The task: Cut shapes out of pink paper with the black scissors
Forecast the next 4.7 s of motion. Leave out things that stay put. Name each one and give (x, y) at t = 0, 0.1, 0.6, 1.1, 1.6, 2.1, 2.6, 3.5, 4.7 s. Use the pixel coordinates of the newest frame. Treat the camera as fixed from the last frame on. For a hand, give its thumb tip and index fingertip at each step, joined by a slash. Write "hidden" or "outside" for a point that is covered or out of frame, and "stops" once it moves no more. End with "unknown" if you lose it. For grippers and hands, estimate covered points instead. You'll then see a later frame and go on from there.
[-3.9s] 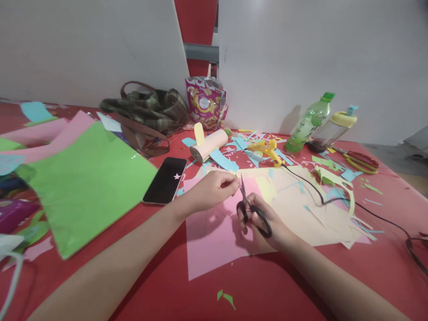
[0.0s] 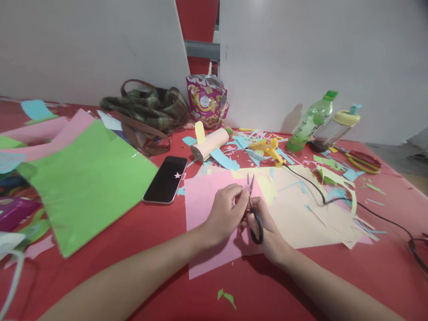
black-handled scissors: (253, 210) (254, 210) (254, 209) (262, 197) (268, 192) (270, 191) (271, 191) (268, 191) (250, 206)
tiny pink paper cutout: (248, 188) (248, 188) (248, 189) (246, 191) (251, 198) (252, 196) (252, 196) (251, 196) (240, 179)
left hand: (249, 190)/(244, 209) (249, 190)/(244, 208) (250, 190)/(244, 208) (247, 191)/(241, 206) (250, 199)/(240, 211) (251, 197)/(247, 210) (250, 197)/(247, 209) (244, 194)/(246, 208) (238, 179)/(233, 191)
right hand: (250, 213)/(247, 213) (251, 213)/(247, 212) (250, 212)/(248, 213) (257, 200)/(263, 201) (254, 201)/(266, 196) (258, 198)/(271, 194) (258, 199)/(272, 194) (256, 199)/(269, 195) (255, 215)/(253, 210)

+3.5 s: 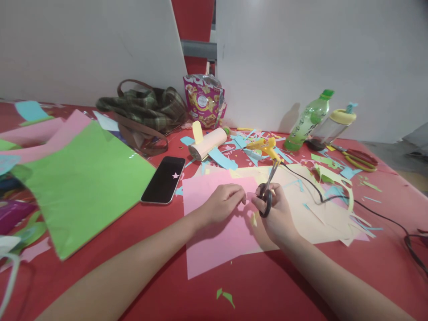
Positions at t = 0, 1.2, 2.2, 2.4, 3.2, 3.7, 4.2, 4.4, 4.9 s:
black-handled scissors: (266, 190) (248, 205) stops
tiny pink paper cutout: (249, 195) (237, 179) stops
left hand: (242, 193)/(244, 207) (236, 178)/(231, 191) (235, 182)/(228, 194) (235, 183)/(227, 194) (234, 182)/(226, 193) (234, 185)/(227, 197) (237, 184)/(228, 196) (238, 185)/(228, 197) (240, 183)/(234, 197)
right hand: (254, 198)/(267, 194) (252, 214)/(251, 208) (255, 214)/(251, 210) (254, 214)/(251, 210) (251, 214)/(250, 211) (254, 214)/(249, 211) stops

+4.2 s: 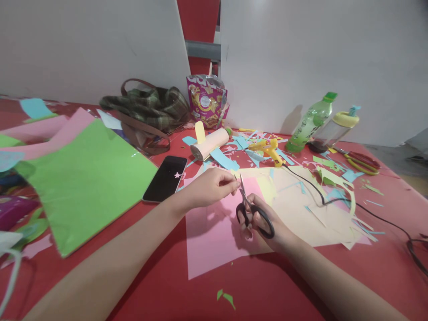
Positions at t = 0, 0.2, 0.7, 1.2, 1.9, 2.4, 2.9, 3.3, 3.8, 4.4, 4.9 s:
black-handled scissors: (249, 207) (249, 207) (249, 206) (252, 204) (251, 207) (252, 208) (252, 209) (251, 208) (253, 200) (264, 193) (263, 194)
tiny pink paper cutout: (239, 182) (239, 182) (241, 182) (245, 183) (245, 186) (246, 186) (247, 186) (246, 187) (244, 188) (251, 201) (249, 200)
left hand: (239, 185)/(230, 196) (240, 185)/(230, 198) (242, 184)/(236, 198) (246, 184)/(244, 199) (245, 188)/(240, 203) (247, 189)/(241, 207) (247, 190)/(243, 208) (247, 189)/(242, 208) (246, 189)/(237, 203) (252, 204)/(242, 216) (245, 197)/(236, 206)
right hand: (256, 214)/(251, 213) (258, 214)/(251, 212) (257, 213)/(253, 212) (258, 209)/(253, 210) (252, 213)/(251, 212) (250, 212)/(249, 212) (249, 213)/(248, 213) (247, 212)/(249, 212) (251, 204)/(255, 206) (253, 204)/(265, 196) (251, 207)/(264, 198)

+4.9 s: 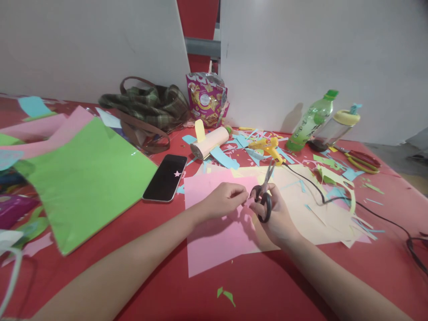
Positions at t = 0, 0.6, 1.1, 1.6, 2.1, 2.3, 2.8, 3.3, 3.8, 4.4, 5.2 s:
black-handled scissors: (263, 193) (259, 193) (248, 203) stops
tiny pink paper cutout: (249, 199) (245, 188) (237, 173) (239, 177) stops
left hand: (245, 196)/(236, 205) (244, 187)/(237, 199) (234, 172)/(228, 184) (239, 180)/(229, 189) (239, 179)/(230, 189) (238, 180)/(230, 190) (238, 180)/(230, 189) (238, 181)/(229, 191) stops
right hand: (251, 205)/(264, 196) (252, 200)/(261, 198) (254, 212)/(252, 210) (255, 212)/(252, 210) (255, 211)/(252, 210) (255, 211)/(252, 210) (255, 210)/(252, 211) (253, 212)/(252, 212) (255, 213)/(252, 213) (260, 213)/(253, 212) (256, 212)/(253, 211)

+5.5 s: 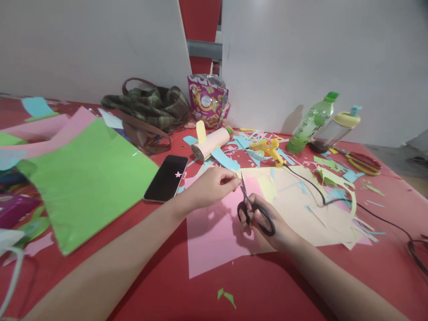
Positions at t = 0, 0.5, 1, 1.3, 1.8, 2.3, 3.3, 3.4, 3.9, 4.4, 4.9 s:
black-handled scissors: (251, 205) (251, 204) (251, 204) (252, 204) (253, 203) (253, 204) (252, 205) (251, 205) (251, 205) (258, 196) (266, 191)
tiny pink paper cutout: (241, 180) (242, 181) (242, 181) (243, 181) (245, 181) (245, 182) (246, 185) (246, 185) (246, 184) (242, 182) (251, 196)
left hand: (239, 181)/(227, 191) (240, 182)/(230, 193) (242, 183)/(234, 194) (243, 181)/(233, 194) (244, 183)/(236, 196) (246, 184)/(238, 199) (248, 187)/(243, 203) (247, 187)/(243, 203) (248, 187)/(242, 203) (241, 183)/(237, 197) (251, 196)/(249, 207)
right hand: (257, 212)/(253, 213) (258, 211)/(253, 212) (258, 211)/(254, 212) (259, 211)/(254, 212) (260, 209)/(256, 211) (259, 210)/(255, 212) (254, 211)/(254, 211) (253, 211)/(254, 211) (251, 210)/(253, 211) (257, 201)/(259, 203) (255, 198)/(268, 195)

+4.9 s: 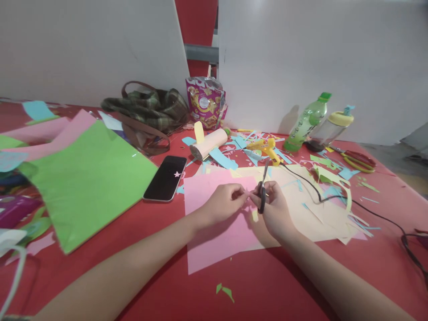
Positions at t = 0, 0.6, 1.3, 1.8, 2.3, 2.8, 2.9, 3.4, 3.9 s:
black-handled scissors: (262, 188) (256, 192) (251, 196) (250, 196) (249, 197) (253, 197) (253, 197) (249, 197) (246, 197)
small pink paper rectangle: hidden hidden (218, 189) (218, 189) (230, 192) (235, 179) (236, 181) (236, 188) (235, 190)
left hand: (248, 194)/(246, 205) (239, 195)/(237, 205) (204, 210)/(193, 215) (230, 214)/(222, 202) (233, 213)/(226, 202) (225, 183)/(228, 177) (226, 185)/(228, 179) (239, 199)/(236, 203) (238, 206)/(238, 203)
right hand: (252, 195)/(264, 192) (246, 202)/(258, 197) (243, 204)/(254, 199) (243, 205)/(253, 200) (244, 206)/(252, 200) (250, 206)/(256, 199) (250, 206)/(257, 199) (250, 208)/(254, 200) (249, 207)/(252, 200)

